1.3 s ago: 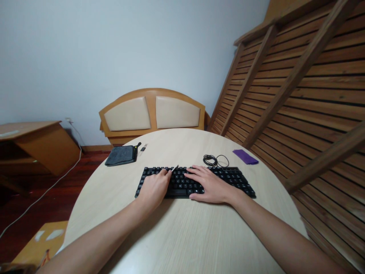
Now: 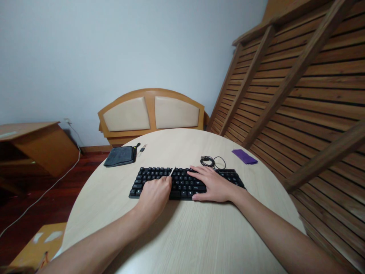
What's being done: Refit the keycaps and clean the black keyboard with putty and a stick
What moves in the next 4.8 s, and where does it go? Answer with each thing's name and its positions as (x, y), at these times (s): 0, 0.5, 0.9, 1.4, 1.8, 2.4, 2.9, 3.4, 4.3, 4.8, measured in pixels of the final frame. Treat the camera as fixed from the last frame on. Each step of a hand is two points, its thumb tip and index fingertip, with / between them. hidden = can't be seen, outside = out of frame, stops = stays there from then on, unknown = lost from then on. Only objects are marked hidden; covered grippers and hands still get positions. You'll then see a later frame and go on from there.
black wired keyboard: (188, 183) (188, 183) (187, 183) (187, 184) (184, 185) (184, 185) (179, 184) (178, 185) (177, 185) (175, 185)
left hand: (162, 184)/(167, 184) (163, 184)/(168, 185) (164, 181)/(169, 181) (165, 185)/(171, 185) (165, 184)/(171, 184) (164, 183)/(170, 183) (166, 184)/(173, 181) (165, 183)/(173, 178) (167, 190)/(175, 185) (169, 187)/(176, 181)
right hand: (193, 201)/(187, 173) (194, 200)/(187, 173) (193, 201)/(187, 173) (199, 200)/(190, 172) (195, 203)/(187, 174) (203, 204)/(193, 170) (196, 204)/(188, 172) (196, 203)/(188, 172) (199, 204)/(191, 172) (196, 204)/(189, 172)

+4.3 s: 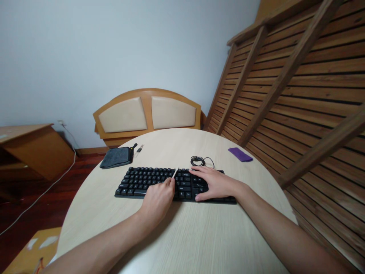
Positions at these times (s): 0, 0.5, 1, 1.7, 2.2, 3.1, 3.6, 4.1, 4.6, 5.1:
black wired keyboard: (175, 184) (172, 185) (172, 184) (172, 185) (172, 184) (167, 186) (165, 185) stops
small white cleaning brush stick: (175, 174) (176, 172) (176, 173) (177, 174) (180, 174) (180, 175) (179, 174) (179, 174) (180, 175) (182, 174)

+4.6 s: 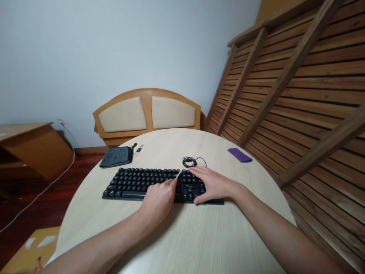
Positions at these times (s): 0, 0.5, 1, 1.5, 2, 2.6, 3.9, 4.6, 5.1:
black wired keyboard: (163, 185) (162, 185) (162, 185) (162, 185) (162, 185) (181, 183) (194, 179) stops
small white cleaning brush stick: (179, 175) (181, 174) (183, 176) (185, 174) (187, 174) (167, 168) (136, 174) (143, 177) (144, 177)
left hand: (167, 189)/(175, 183) (169, 191)/(178, 183) (172, 193)/(181, 181) (172, 191)/(182, 182) (177, 191)/(184, 182) (159, 169)/(166, 168) (125, 178)/(127, 178) (134, 180)/(133, 180) (134, 180)/(134, 180)
right hand: (196, 204)/(186, 170) (199, 206)/(189, 169) (199, 205)/(189, 170) (200, 204)/(191, 169) (200, 205)/(190, 171) (218, 195)/(205, 164) (208, 187)/(200, 165) (206, 184)/(199, 166) unknown

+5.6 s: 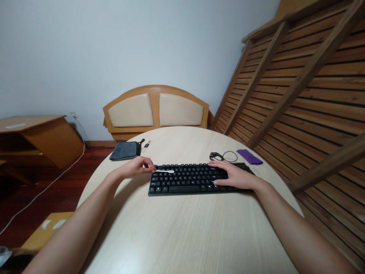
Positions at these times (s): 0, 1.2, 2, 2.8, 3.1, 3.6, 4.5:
small white cleaning brush stick: (163, 171) (158, 171) (173, 171) (182, 171) (185, 171) (169, 170) (168, 170)
left hand: (154, 171)/(154, 172) (150, 171)/(148, 171) (166, 171)/(166, 173) (165, 175)/(177, 174) (170, 175)/(181, 173) (155, 170)/(162, 172) (153, 170)/(161, 173)

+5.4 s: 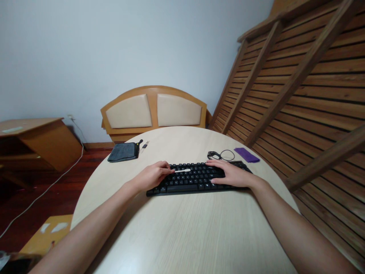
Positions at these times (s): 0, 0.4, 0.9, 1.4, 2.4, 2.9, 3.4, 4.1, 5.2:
small white cleaning brush stick: (181, 170) (166, 171) (150, 172) (148, 171) (174, 171) (183, 171) (191, 170) (194, 163) (201, 170)
left hand: (170, 173)/(175, 175) (154, 172)/(160, 174) (140, 172)/(142, 174) (140, 171)/(140, 173) (166, 171)/(167, 174) (167, 172)/(177, 172) (174, 176)/(186, 174) (184, 176)/(187, 175) (190, 197)/(197, 196)
right hand: (212, 182)/(204, 164) (212, 182)/(204, 164) (212, 183)/(204, 164) (212, 182)/(204, 164) (212, 182)/(205, 164) (212, 182)/(204, 164) (212, 182)/(205, 164) (186, 172)/(186, 176) (210, 170)/(206, 173)

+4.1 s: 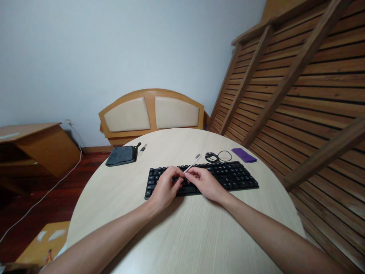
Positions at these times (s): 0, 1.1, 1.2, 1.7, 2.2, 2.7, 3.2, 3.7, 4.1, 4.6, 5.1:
black wired keyboard: (201, 179) (201, 179) (201, 179) (201, 179) (201, 179) (201, 179) (200, 179) (194, 176) (186, 175) stops
small white cleaning brush stick: (191, 165) (198, 172) (198, 172) (207, 170) (218, 169) (221, 169) (232, 168) (227, 166) (217, 164) (212, 165) (228, 165)
left hand: (181, 178)/(184, 177) (187, 199)/(194, 198) (187, 199)/(194, 198) (187, 199)/(194, 198) (188, 198)/(193, 197) (188, 198)/(193, 197) (187, 198)/(193, 197) (176, 191)/(188, 186) (171, 188)/(180, 183) stops
right hand: (184, 174)/(183, 179) (207, 171)/(204, 174) (207, 171)/(204, 174) (215, 169)/(212, 171) (226, 168)/(226, 171) (227, 167)/(230, 171) (238, 167)/(241, 170) (230, 166)/(235, 169) (222, 163)/(226, 166) (216, 163)/(220, 167) (232, 164)/(236, 167)

